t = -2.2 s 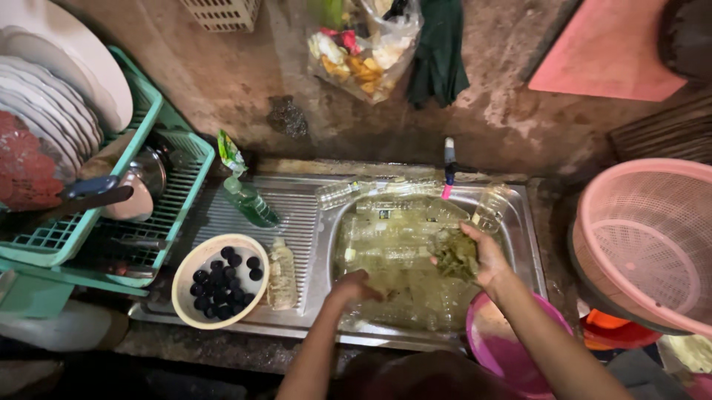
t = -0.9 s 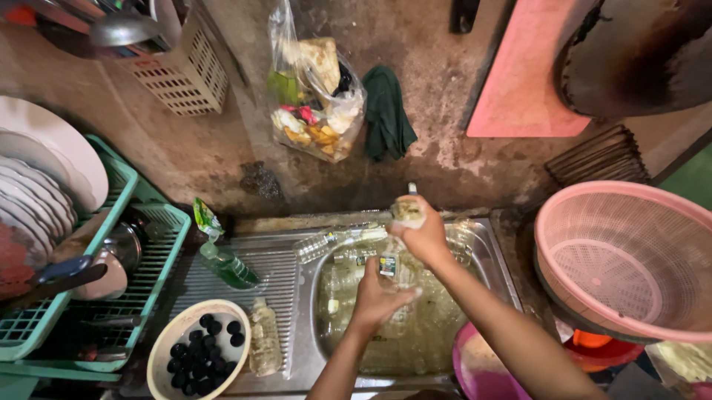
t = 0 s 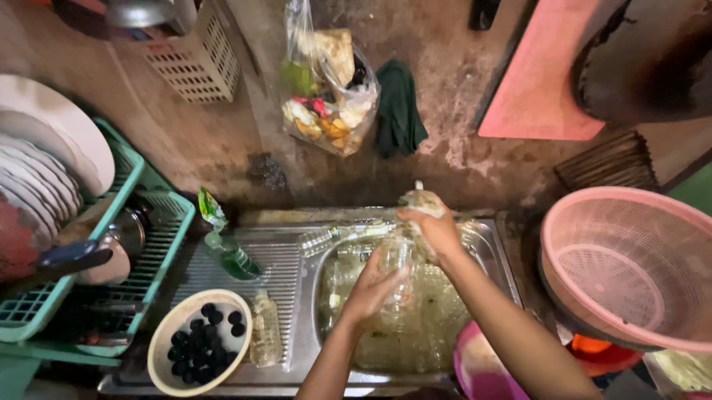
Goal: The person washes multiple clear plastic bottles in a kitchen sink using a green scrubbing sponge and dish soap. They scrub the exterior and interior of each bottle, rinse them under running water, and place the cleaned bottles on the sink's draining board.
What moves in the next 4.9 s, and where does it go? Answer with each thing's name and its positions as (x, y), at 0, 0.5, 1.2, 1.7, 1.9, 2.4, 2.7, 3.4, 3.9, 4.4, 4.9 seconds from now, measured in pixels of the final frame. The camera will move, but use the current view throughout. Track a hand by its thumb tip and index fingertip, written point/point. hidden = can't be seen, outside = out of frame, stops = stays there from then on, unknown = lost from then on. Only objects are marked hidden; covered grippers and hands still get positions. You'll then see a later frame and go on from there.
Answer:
green scrubbing sponge: (422, 207) (376, 242) (408, 209) (395, 251) (373, 276) (385, 299) (385, 302) (399, 279) (363, 255) (384, 265) (389, 252)
clear plastic bottle: (397, 267) (376, 264) (393, 281) (373, 276) (361, 275) (301, 283) (284, 285) (277, 287) stops
clear plastic bottle: (324, 239) (324, 239) (324, 239) (324, 239) (324, 239) (324, 239) (324, 239) (332, 242) (351, 230) (374, 240) (377, 237)
left hand: (405, 269)/(389, 242) (362, 254)/(381, 257) (369, 258)/(407, 264) (368, 251)/(384, 262) (354, 254)/(374, 258) (320, 291)/(289, 276) (304, 301)/(298, 281) (337, 266)/(321, 241) (348, 254)/(348, 245) (365, 256)/(359, 249) (374, 259)/(354, 236)
right hand: (404, 217)/(408, 198) (362, 251)/(366, 222) (396, 219)/(392, 201) (373, 249)/(378, 236) (356, 289)/(361, 268) (379, 280)/(374, 286) (381, 283)/(376, 292) (401, 260)/(388, 268) (352, 259)/(345, 259) (373, 271)/(376, 256) (372, 261)/(383, 232)

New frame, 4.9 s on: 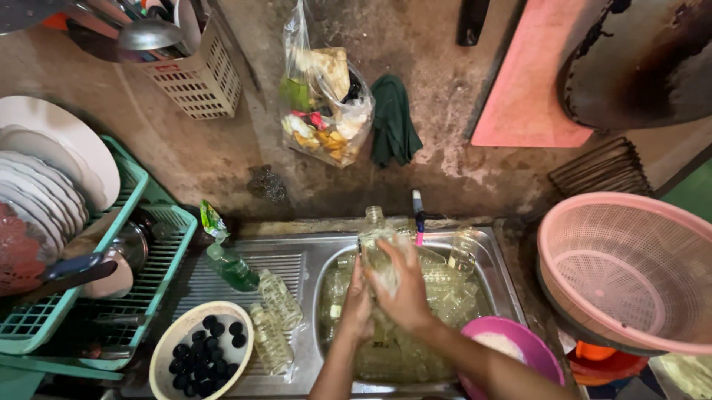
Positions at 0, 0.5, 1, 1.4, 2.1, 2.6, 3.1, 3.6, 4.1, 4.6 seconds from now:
green scrubbing sponge: (389, 264) (415, 220) (419, 230) (410, 245) (412, 231) (424, 229) (367, 290) (377, 305) (366, 320) (367, 316)
clear plastic bottle: (377, 250) (401, 287) (400, 292) (395, 278) (395, 276) (403, 278) (365, 274) (349, 279) (281, 352) (277, 310)
left hand: (375, 272)/(355, 250) (406, 301)/(411, 281) (413, 301)/(393, 267) (388, 272)/(385, 259) (409, 292)/(380, 253) (411, 309)/(390, 265) (360, 264)/(385, 272) (366, 297)/(373, 281) (315, 367)/(271, 374) (304, 323)/(270, 322)
right hand: (373, 274)/(382, 244) (399, 236)/(401, 219) (402, 244)/(406, 226) (395, 241)/(395, 245) (401, 245)/(401, 230) (412, 242)/(413, 233) (355, 321)/(351, 296) (361, 316)/(361, 293) (355, 334)/(349, 310) (361, 329)/(353, 304)

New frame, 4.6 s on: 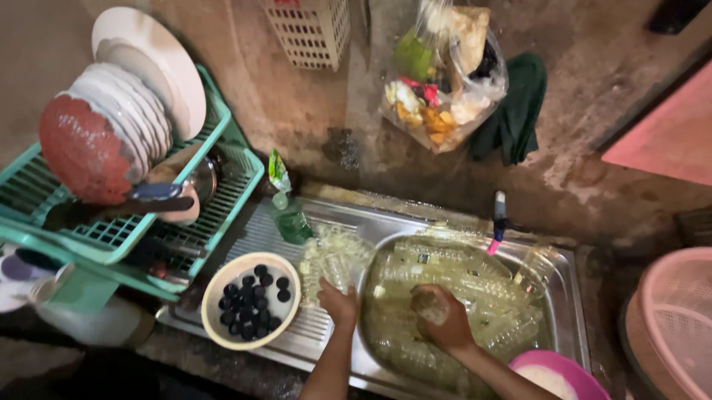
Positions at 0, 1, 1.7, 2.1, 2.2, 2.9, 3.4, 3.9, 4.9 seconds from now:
green scrubbing sponge: (429, 307) (428, 296) (437, 297) (446, 299) (447, 301) (461, 281) (579, 269) (627, 264) (632, 254)
green dish soap bottle: (291, 220) (291, 220) (291, 220) (300, 222) (296, 213) (376, 230) (562, 261) (643, 238) (643, 230)
clear plastic bottle: (334, 272) (320, 256) (340, 261) stops
left hand: (352, 288)/(320, 278) (349, 279)/(331, 256) (301, 193)/(264, 186) (291, 200)/(282, 205) (293, 201)/(290, 205) (366, 197)/(369, 201) (582, 205)/(581, 213) (639, 213)/(639, 218) (628, 226)/(626, 218)
right hand: (420, 317)/(417, 291) (415, 302)/(415, 284) (427, 306)/(426, 281) (435, 309)/(433, 283) (432, 308)/(433, 284) (447, 289)/(444, 263) (560, 263)/(575, 246) (619, 252)/(636, 246) (622, 248)/(628, 244)

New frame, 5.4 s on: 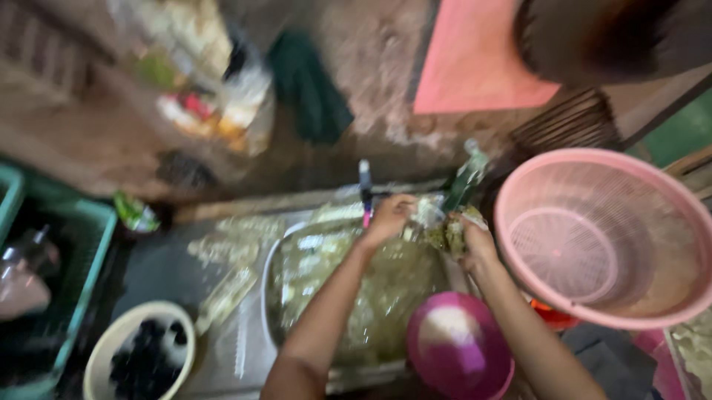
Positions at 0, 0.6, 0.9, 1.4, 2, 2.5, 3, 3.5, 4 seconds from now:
green scrubbing sponge: (459, 231) (429, 302) (398, 279) (340, 255) (360, 172) (360, 174) (351, 219) (337, 248) (343, 179)
clear plastic bottle: hidden (350, 292) (347, 282) (295, 253) (327, 291) (323, 293) (300, 238) (282, 239) (309, 301)
left hand: (413, 211)/(413, 204) (358, 305)/(352, 271) (353, 268)/(352, 253) (319, 242)/(303, 218) (345, 281)/(339, 222) (340, 278)/(361, 240) (322, 222)/(322, 204) (311, 227)/(311, 210) (317, 261)/(356, 258)
right hand: (453, 216)/(455, 215) (431, 278)/(417, 285) (384, 278)/(385, 266) (319, 252)/(330, 227) (343, 174)/(339, 171) (343, 184)/(341, 176) (325, 221)/(337, 206) (319, 244)/(326, 214) (326, 191)/(324, 165)

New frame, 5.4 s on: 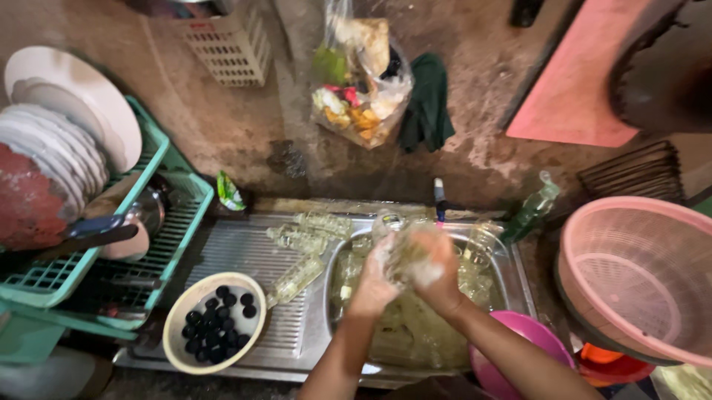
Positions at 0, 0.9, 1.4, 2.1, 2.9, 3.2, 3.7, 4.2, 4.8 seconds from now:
green scrubbing sponge: (414, 260) (422, 260) (445, 257) (396, 260) (430, 191) (443, 190) (448, 192) (445, 200) (421, 252)
clear plastic bottle: (389, 242) (301, 299) (277, 277) stops
clear plastic bottle: hidden hidden hidden (403, 217) (437, 234) (438, 250) (437, 250) (445, 250) (404, 230)
left hand: (392, 235)/(408, 238) (313, 291)/(295, 318) (362, 279)/(353, 284) (393, 256)/(397, 253) (412, 254)/(399, 228) (426, 270)/(418, 244) (437, 285)/(420, 249) (437, 279)/(413, 222) (385, 231)/(399, 235)
right hand: (399, 260)/(402, 236) (408, 265)/(414, 243) (453, 241)/(436, 241) (389, 270)/(387, 250) (409, 198)/(423, 178) (430, 203)/(432, 187) (434, 207)/(437, 190) (432, 206)/(432, 198) (390, 254)/(404, 225)

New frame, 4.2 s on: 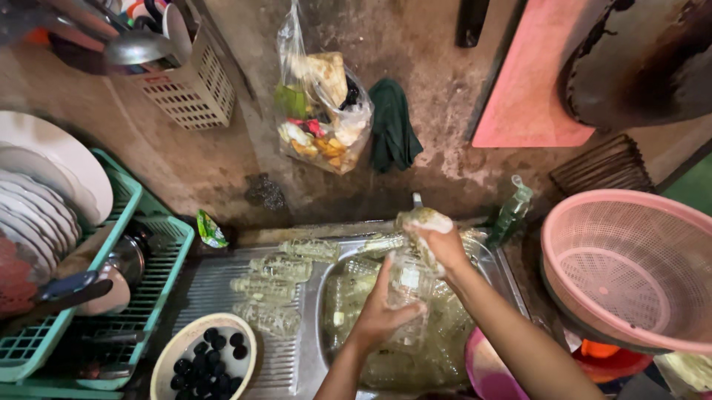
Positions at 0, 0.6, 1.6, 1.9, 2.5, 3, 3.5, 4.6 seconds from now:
green scrubbing sponge: (423, 222) (403, 278) (419, 258) (420, 257) (441, 261) (432, 291) (392, 255) (405, 237)
clear plastic bottle: (409, 289) (374, 268) (369, 311) (282, 309) (206, 301) stops
clear plastic bottle: hidden hidden hidden hidden hidden hidden (380, 265) (411, 312)
left hand: (423, 304)/(391, 249) (369, 258)/(383, 260) (376, 330)/(365, 290) (294, 299)/(295, 298) (373, 285)/(378, 286) (359, 278)/(361, 285) (374, 273)/(369, 269) (429, 308)/(422, 287)
right hand: (411, 229)/(410, 221) (373, 284)/(383, 253) (400, 262)/(412, 252) (403, 260)/(413, 261) (424, 264)/(428, 272) (431, 279)/(425, 280) (375, 263)/(381, 244) (396, 253)/(388, 236)

